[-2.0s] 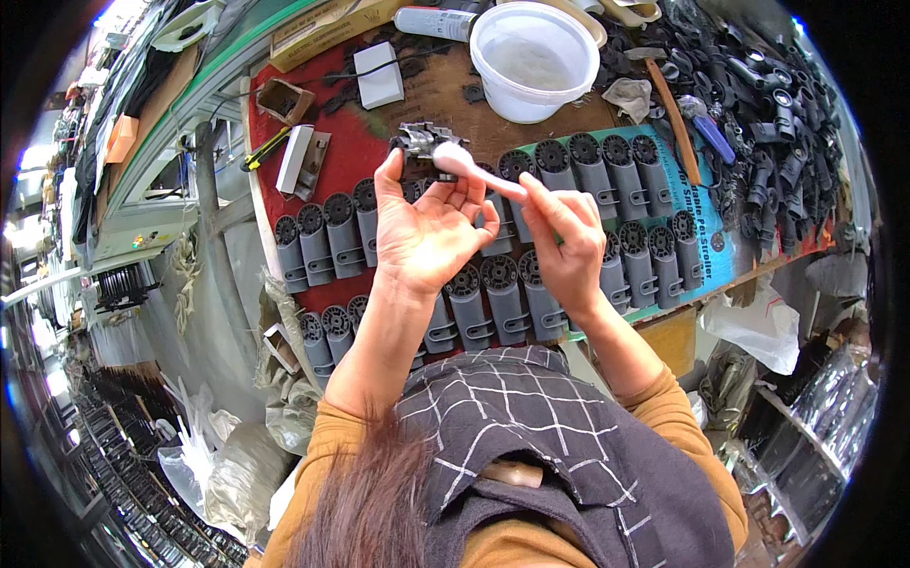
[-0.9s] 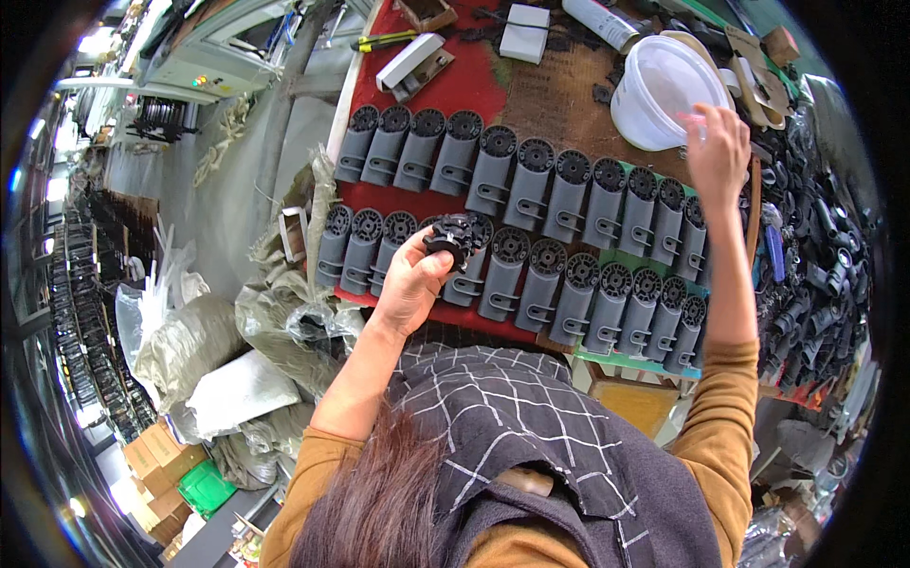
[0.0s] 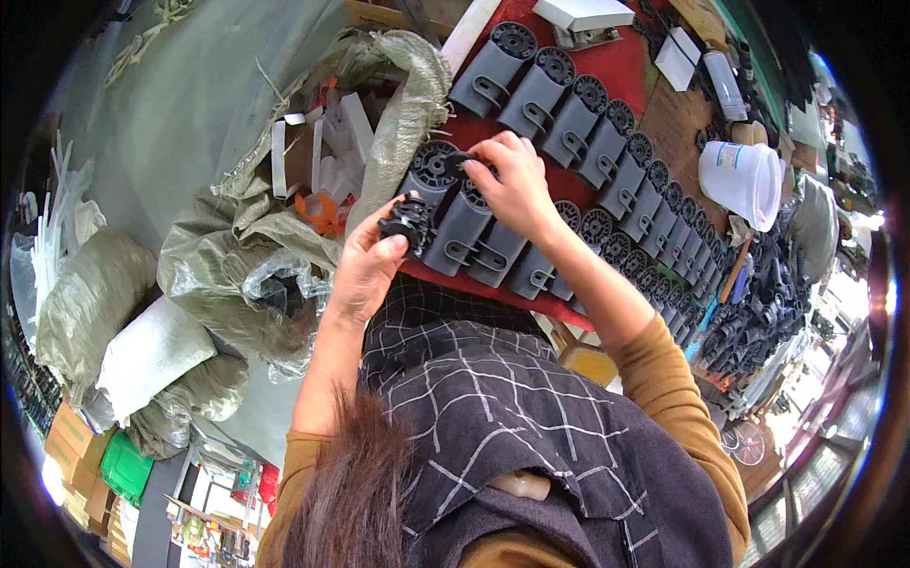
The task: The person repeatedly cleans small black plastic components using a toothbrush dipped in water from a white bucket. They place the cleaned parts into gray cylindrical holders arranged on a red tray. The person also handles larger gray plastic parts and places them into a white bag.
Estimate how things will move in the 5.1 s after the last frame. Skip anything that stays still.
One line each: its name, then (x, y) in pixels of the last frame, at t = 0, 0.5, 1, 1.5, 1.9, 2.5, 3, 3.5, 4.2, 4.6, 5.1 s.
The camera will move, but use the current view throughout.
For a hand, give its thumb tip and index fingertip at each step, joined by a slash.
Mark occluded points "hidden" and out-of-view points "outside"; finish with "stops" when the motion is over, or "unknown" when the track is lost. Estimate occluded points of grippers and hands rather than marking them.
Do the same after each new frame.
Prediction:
stack of black plastic gears: (408, 226) (393, 226) (389, 210) (418, 210) (412, 205) (457, 203) (455, 206) (471, 202) (460, 182) (440, 183) (427, 183)
black plastic gear: (458, 165) (437, 159) stops
black plastic gear: hidden hidden hidden hidden hidden (501, 200) (519, 193) (523, 197) (518, 195) (516, 193) (560, 178)
left hand: (405, 239)/(412, 196) (388, 242)/(392, 199) (382, 224)/(393, 187) (412, 218)/(425, 188) (408, 210)/(419, 180) (453, 214)/(464, 183) (453, 212)/(462, 187) (467, 207)/(476, 181) (460, 190)/(468, 161) (434, 189)/(445, 164) (421, 189)/(432, 164)
right hand: (463, 172)/(466, 163) (433, 178)/(449, 151) (433, 175)/(448, 167) (493, 192)/(502, 202) (482, 195)/(500, 186) (516, 216)/(517, 212) (513, 199)/(522, 207) (505, 230)/(517, 209) (515, 211)/(529, 190) (514, 208)/(527, 193) (549, 186)/(568, 167)

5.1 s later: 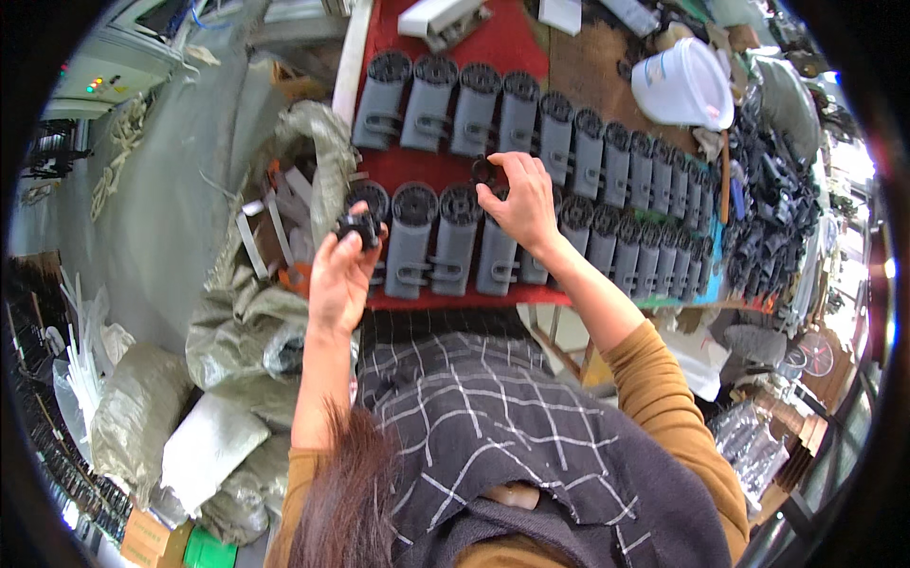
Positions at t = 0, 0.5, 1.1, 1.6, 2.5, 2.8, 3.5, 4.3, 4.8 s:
stack of black plastic gears: (358, 229) (353, 253) (374, 255) (328, 291) (469, 473) (483, 463) (554, 404) (486, 248) (511, 223)
gray plastic housing: (455, 241) (455, 241) (455, 241) (443, 251) (369, 470) hidden hidden hidden hidden
black plastic gear: (488, 173) (493, 138) (502, 204) (505, 211) (505, 211) (505, 211) (505, 211) (505, 211) hidden
left hand: (352, 236)/(359, 211) (347, 262)/(356, 236) (369, 263)/(376, 236) (323, 303)/(326, 273) (470, 477)/(461, 471) (435, 487)/(428, 479) (553, 413)/(541, 370) (488, 256)/(487, 227) (509, 228)/(511, 207)
right hand: (480, 185)/(492, 160) (495, 153)/(500, 147) (507, 218)/(508, 195) (445, 290)/(444, 218) (371, 459)/(350, 441) outside (579, 406)/(572, 387) (545, 227)/(546, 217) (543, 239)/(540, 225)

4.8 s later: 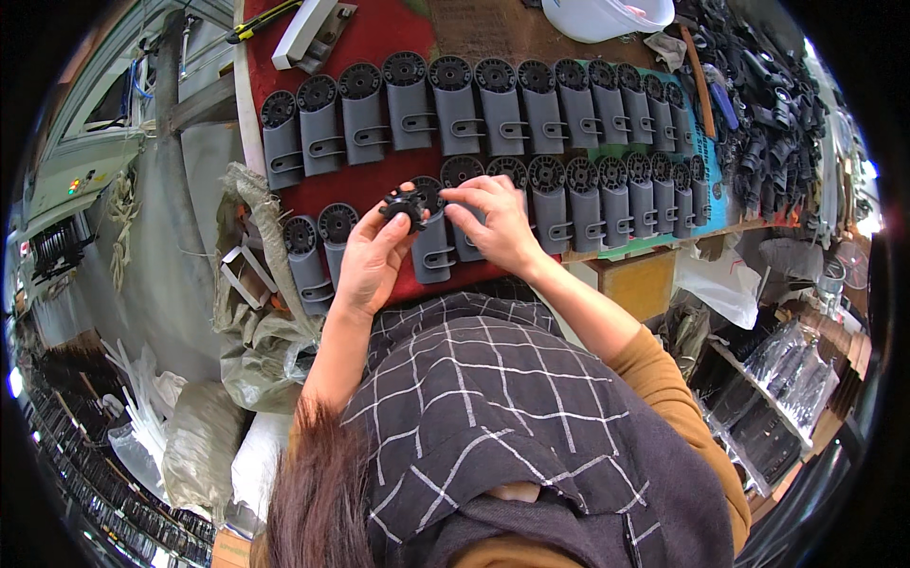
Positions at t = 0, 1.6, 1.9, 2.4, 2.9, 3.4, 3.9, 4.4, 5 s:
stack of black plastic gears: (405, 209) (464, 190) (460, 184) (473, 177) (477, 181) (478, 176) (477, 173) (517, 172) hidden
left hand: (399, 216)/(406, 191) (469, 191)/(470, 173) (464, 187)/(465, 167) (478, 177)/(480, 157) (485, 181)/(488, 161) (483, 176)/(484, 158) (480, 173)/(481, 154) (520, 173)/(522, 154) (514, 170)/(509, 148)
right hand: (458, 209)/(453, 195) (564, 182)/(569, 177) (549, 180)/(551, 171) (537, 198)/(534, 179) (582, 177)/(584, 177) (573, 172)/(581, 173) (573, 175)/(583, 174) (551, 183)/(549, 182) (612, 179)/(608, 175)

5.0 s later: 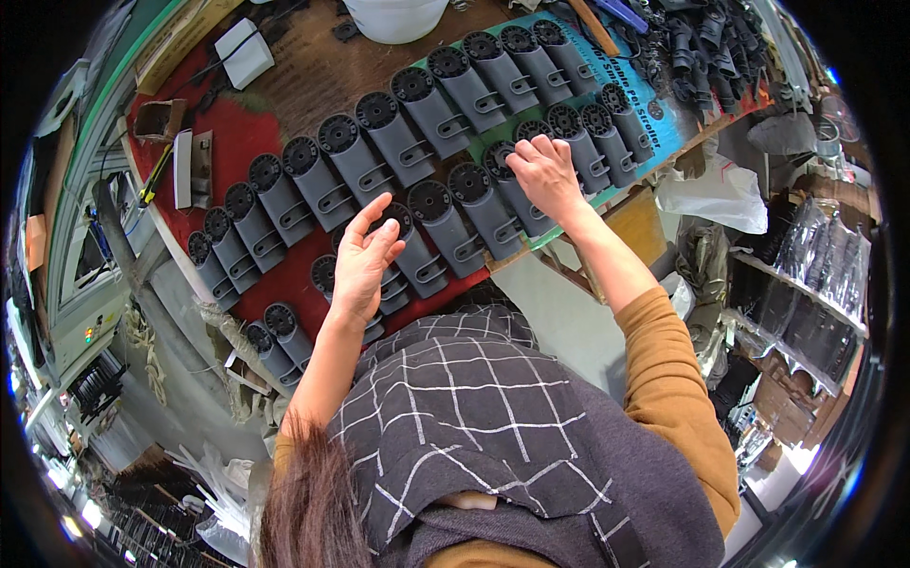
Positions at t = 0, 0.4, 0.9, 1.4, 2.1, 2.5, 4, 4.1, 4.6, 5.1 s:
stack of black plastic gears: hidden hidden hidden hidden hidden hidden (289, 98) (290, 106) (299, 102) (310, 98)
left hand: (391, 223)/(386, 199) (378, 217)/(376, 195) (325, 224)/(323, 207) (229, 155)/(219, 147) (265, 105)/(257, 94) (292, 79)/(288, 67) (291, 97)/(287, 95) (291, 104)/(286, 104) (267, 114)/(265, 108) (315, 100)/(301, 94)
right hand: (521, 165)/(515, 162) (524, 185)/(508, 167) (562, 144)/(553, 123) (392, 104)/(383, 86) (325, 19)/outside (330, 12)/outside (317, 49)/(324, 48) (275, 59)/(282, 56) (232, 127)/(233, 123) (341, 70)/(351, 51)

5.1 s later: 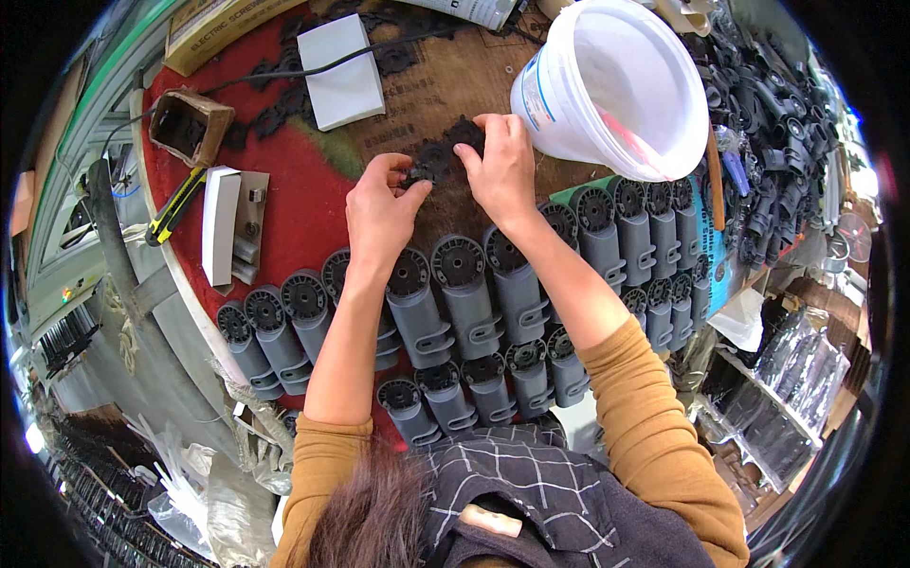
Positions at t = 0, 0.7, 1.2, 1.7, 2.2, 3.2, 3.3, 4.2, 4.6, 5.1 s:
pink toothbrush: (627, 139) (627, 139) (627, 139) (627, 139) (627, 139) (627, 139) (627, 139) hidden hidden (651, 111)
stack of black plastic gears: (417, 175) (422, 168) (419, 169) (434, 159) (422, 190) (506, 414) (508, 434) (556, 442) (487, 374) (476, 341)
left hand: (425, 183)/(404, 160) (427, 177)/(405, 157) (402, 179)/(397, 167) (444, 174)/(423, 141) (433, 194)/(416, 178) (482, 375)/(532, 380) (490, 405)/(539, 404) (547, 464)/(547, 402) (489, 392)/(480, 368) (488, 359)/(470, 331)
right hand: (462, 147)/(482, 125) (479, 159)/(491, 131) (482, 150)/(494, 133) (476, 139)/(482, 131) (395, 72)/(407, 46) (510, 409)/(515, 399) (516, 422)/(531, 420) (546, 452)/(568, 444) (640, 142)/(647, 130) (677, 142)/(664, 134)

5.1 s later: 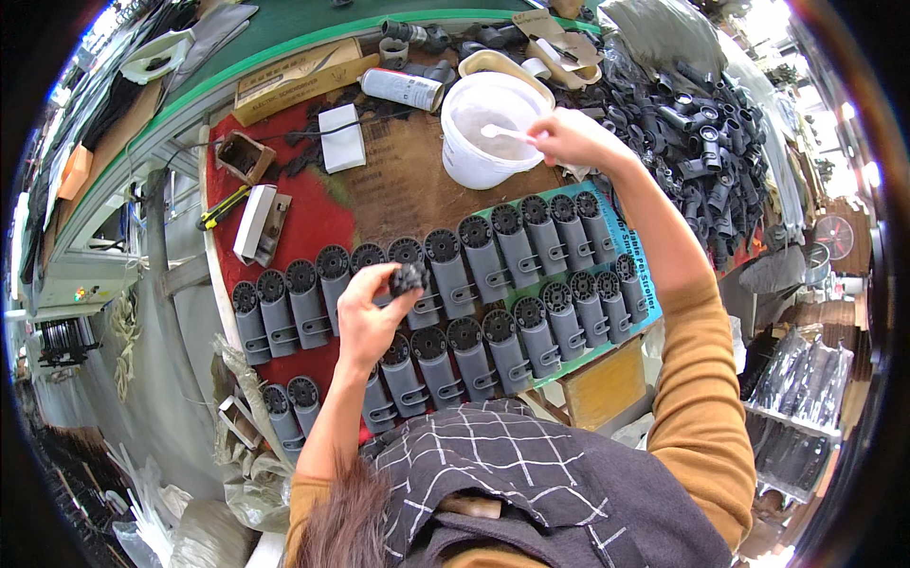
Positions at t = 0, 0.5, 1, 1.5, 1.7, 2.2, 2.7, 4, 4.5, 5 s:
pink toothbrush: (518, 135) (513, 263) (497, 233) (513, 155) (517, 133) (500, 254) (514, 250) (482, 309) (490, 271) (508, 153)
stack of black plastic gears: (407, 278) (464, 266) (433, 271) (388, 271) (389, 249) (442, 254) (453, 271) (446, 273) (417, 264) (483, 309)
left hand: (416, 293)/(403, 271) (469, 274)/(453, 254) (436, 282)/(420, 266) (399, 283)/(381, 262) (389, 259)/(387, 245) (422, 250)/(435, 252) (440, 276)/(448, 268) (417, 262)/(444, 283) (391, 261)/(422, 271) (473, 317)/(480, 310)
right hand: (530, 144)/(530, 146) (544, 322)/(535, 290) (535, 276)/(519, 244) (510, 131)/(513, 132) (535, 149)/(531, 143) (527, 302)/(519, 272) (524, 307)/(526, 273) (521, 337)/(514, 313) (528, 292)/(525, 262) (523, 296)/(516, 291)

